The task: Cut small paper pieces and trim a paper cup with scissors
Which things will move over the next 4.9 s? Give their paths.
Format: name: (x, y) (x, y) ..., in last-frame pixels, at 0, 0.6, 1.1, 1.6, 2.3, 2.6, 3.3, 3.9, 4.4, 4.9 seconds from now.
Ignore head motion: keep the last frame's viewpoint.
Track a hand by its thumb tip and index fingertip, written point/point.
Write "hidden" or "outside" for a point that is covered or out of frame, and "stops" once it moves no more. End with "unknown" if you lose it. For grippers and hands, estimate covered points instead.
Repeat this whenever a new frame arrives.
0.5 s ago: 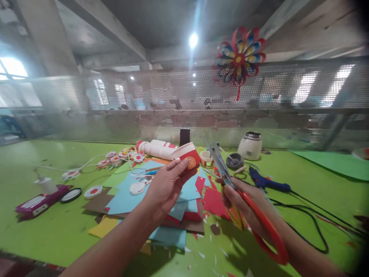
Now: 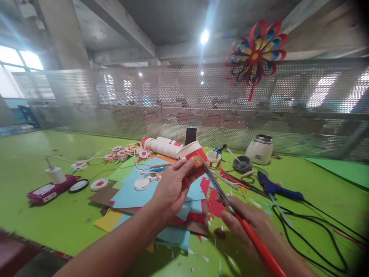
large scissors with red and yellow handles: (232, 210) (229, 209) (229, 208) (229, 209) (225, 215) (234, 200) (234, 205) (232, 204) stops
red and white paper cup: (193, 157) (189, 160) (189, 160) (191, 161) (179, 156) (178, 149) (190, 160) stops
left hand: (195, 158)/(199, 158) (193, 159)/(198, 161) (193, 159)/(198, 160) (195, 162)/(199, 161) (184, 154)/(186, 153) (183, 152)/(181, 151) (188, 162)/(186, 163) (191, 162)/(190, 162) stops
right hand: (220, 211)/(217, 215) (221, 210)/(214, 210) (219, 211)/(213, 208) (218, 210)/(212, 212) (221, 216)/(209, 224) (229, 205)/(221, 211) (229, 210)/(221, 211) (229, 208)/(218, 209) (229, 208)/(225, 218) (228, 210)/(233, 226)

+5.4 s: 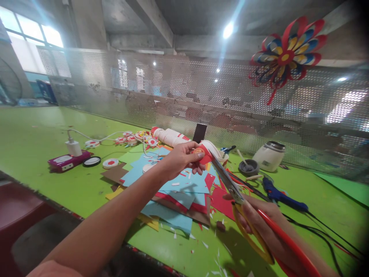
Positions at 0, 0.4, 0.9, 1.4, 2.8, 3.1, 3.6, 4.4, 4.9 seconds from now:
large scissors with red and yellow handles: (241, 199) (241, 199) (241, 197) (244, 190) (234, 202) (234, 203) (234, 204) stops
red and white paper cup: (208, 152) (208, 152) (210, 151) (226, 177) stops
small red and white paper cutout: hidden hidden hidden (208, 166) (211, 158) (209, 158) (208, 159) stops
left hand: (208, 154)/(205, 154) (207, 154)/(205, 153) (208, 158)/(207, 152) (207, 167)/(211, 164) (213, 158)/(212, 158) (211, 157)/(209, 158) (211, 161)/(208, 157) (210, 158)/(206, 158) (209, 158)/(205, 158)
right hand: (239, 203)/(237, 220) (238, 202)/(233, 215) (237, 202)/(232, 214) (236, 187)/(243, 205) (231, 201)/(216, 200) (225, 205)/(220, 208) (223, 204)/(223, 214) (223, 204)/(220, 210) (222, 205)/(221, 213)

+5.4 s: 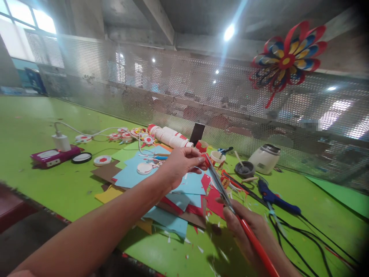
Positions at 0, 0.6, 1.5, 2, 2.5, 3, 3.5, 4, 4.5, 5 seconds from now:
large scissors with red and yellow handles: (232, 208) (232, 208) (232, 209) (232, 210) (231, 209) (228, 208) (228, 201) (234, 203) (247, 194) (252, 194)
small red and white paper cutout: (205, 160) (205, 160) (204, 160) (204, 161) (203, 160) (202, 161) (200, 166) (208, 162) (216, 169) (229, 198)
left hand: (206, 159)/(203, 160) (203, 161)/(205, 159) (205, 159)/(202, 160) (204, 159)/(203, 160) (203, 159)/(202, 160) (201, 163)/(201, 163) (200, 163)/(199, 162) (210, 164)/(207, 162) (219, 174)/(218, 168) (229, 207)/(228, 197)
right hand: (222, 207)/(217, 216) (222, 206)/(218, 218) (222, 207)/(218, 219) (221, 207)/(218, 220) (221, 208)/(214, 213) (219, 206)/(214, 216) (221, 199)/(219, 216) (228, 202)/(216, 200) (236, 195)/(231, 195) (238, 202)/(234, 184)

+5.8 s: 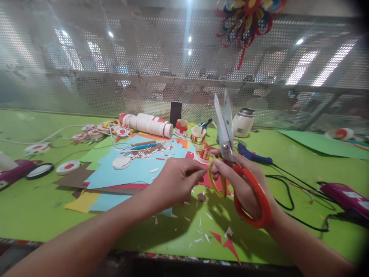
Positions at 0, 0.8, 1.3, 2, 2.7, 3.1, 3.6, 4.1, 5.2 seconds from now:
large scissors with red and yellow handles: (229, 157) (226, 160) (207, 176) (208, 180) (207, 179) (207, 179) (208, 179) (208, 178) (213, 171)
small red and white paper cutout: hidden (207, 172) (173, 131) (172, 132) (172, 133) (172, 133) (172, 133) (172, 132) (182, 137)
left hand: (207, 173)/(210, 180) (212, 173)/(209, 179) (175, 134)/(178, 140) (178, 135)/(179, 139) (176, 134)/(180, 139) (176, 134)/(180, 140) (176, 134)/(180, 140) (175, 134)/(180, 140) (185, 138)/(186, 143)
right hand: (217, 164)/(212, 156) (212, 169)/(208, 158) (202, 180)/(194, 183) (202, 185)/(196, 185) (200, 184)/(190, 179) (200, 184)/(189, 178) (200, 184)/(192, 180) (201, 182)/(193, 181) (203, 173)/(196, 172)

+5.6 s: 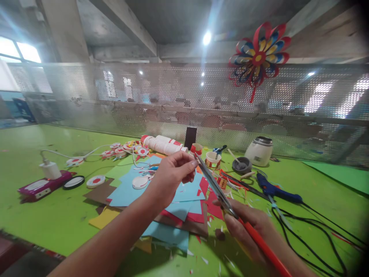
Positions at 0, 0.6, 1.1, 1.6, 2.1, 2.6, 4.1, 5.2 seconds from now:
large scissors with red and yellow handles: (231, 210) (230, 212) (231, 215) (234, 215) (236, 216) (238, 216) (238, 215) (236, 213)
small red and white paper cutout: (195, 158) (193, 158) (189, 161) (185, 163) (185, 165) (185, 166) (184, 169) hidden
left hand: (200, 162)/(196, 166) (195, 159)/(192, 162) (192, 164)/(188, 165) (187, 166)/(181, 166) (188, 168)/(180, 168) (187, 169)/(181, 168) (188, 171)/(181, 171) (188, 164)/(189, 165)
right hand: (223, 214)/(214, 215) (223, 217)/(211, 210) (227, 222)/(215, 216) (233, 226)/(219, 222) (231, 229)/(220, 222) (232, 231)/(220, 223) (232, 228)/(225, 227) (237, 220)/(235, 211)

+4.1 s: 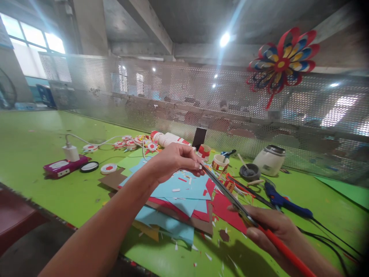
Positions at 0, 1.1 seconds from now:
right hand: (241, 228)/(233, 227) (242, 224)/(241, 215)

